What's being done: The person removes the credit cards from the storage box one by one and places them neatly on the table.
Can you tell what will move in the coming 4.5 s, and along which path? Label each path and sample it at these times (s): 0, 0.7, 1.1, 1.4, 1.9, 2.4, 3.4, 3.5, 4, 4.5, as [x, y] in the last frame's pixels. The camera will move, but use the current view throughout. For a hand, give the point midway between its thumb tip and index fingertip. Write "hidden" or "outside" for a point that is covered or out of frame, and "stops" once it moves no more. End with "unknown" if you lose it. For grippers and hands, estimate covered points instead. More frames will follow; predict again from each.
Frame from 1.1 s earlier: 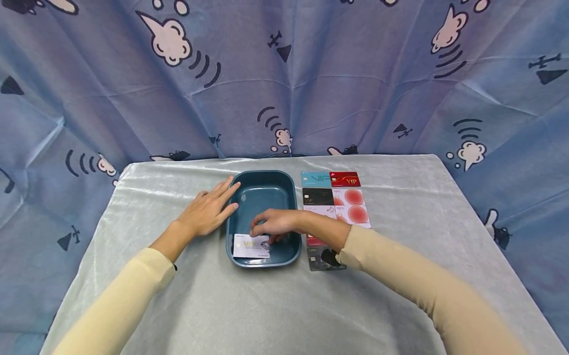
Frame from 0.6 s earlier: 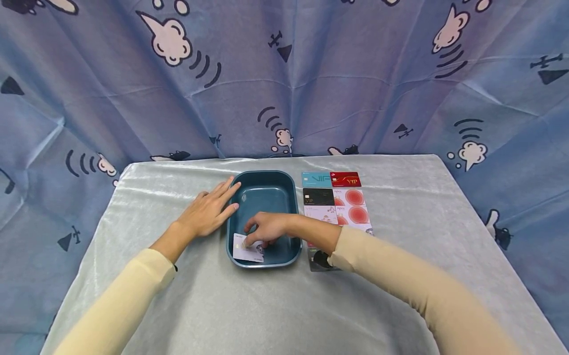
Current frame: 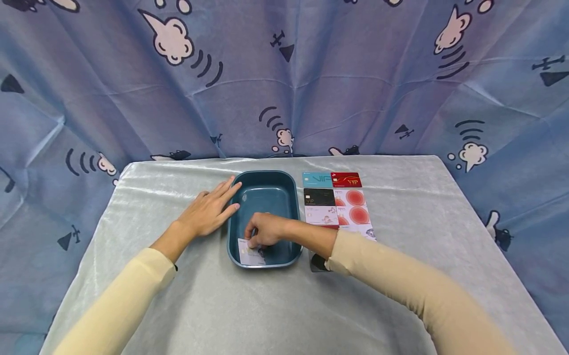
white VIP card: [252, 252] [249, 250] [255, 237] [270, 229] [316, 232] [345, 247] [366, 257] [367, 258] [365, 257] hidden
right hand: [258, 245] [260, 239] [266, 226] [279, 218] [323, 221] [352, 236] [368, 245] stops

